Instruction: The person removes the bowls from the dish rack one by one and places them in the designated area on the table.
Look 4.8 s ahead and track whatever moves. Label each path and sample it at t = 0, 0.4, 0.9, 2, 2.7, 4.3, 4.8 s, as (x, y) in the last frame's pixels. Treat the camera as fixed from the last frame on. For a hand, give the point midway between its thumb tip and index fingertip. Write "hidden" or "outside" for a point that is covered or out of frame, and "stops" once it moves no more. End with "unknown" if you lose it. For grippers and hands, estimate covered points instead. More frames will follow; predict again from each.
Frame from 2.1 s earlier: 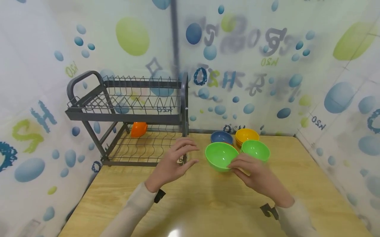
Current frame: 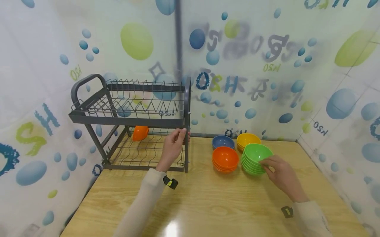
orange plastic bowl: (141, 133) (141, 133) (141, 133) (141, 133) (141, 133) (144, 130) (150, 132)
left hand: (185, 132) (185, 133) (185, 133) (181, 132) (143, 117) (135, 122) (144, 128)
right hand: (259, 166) (256, 165) (241, 157) (194, 142) (183, 127) stops

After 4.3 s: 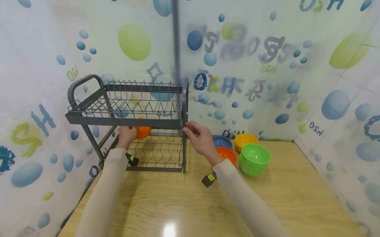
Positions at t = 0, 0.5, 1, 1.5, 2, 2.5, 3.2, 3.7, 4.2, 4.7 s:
orange plastic bowl: (142, 131) (148, 132) (154, 136) (154, 141) (172, 152) (190, 161) (206, 153) (220, 147) (223, 152) hidden
left hand: (133, 122) (141, 129) (148, 136) (149, 147) (166, 163) (183, 171) (189, 157) (180, 131) (183, 130) unknown
right hand: (180, 127) (181, 126) (181, 128) (185, 137) (187, 154) (197, 173) (211, 168) (220, 159) (222, 164) unknown

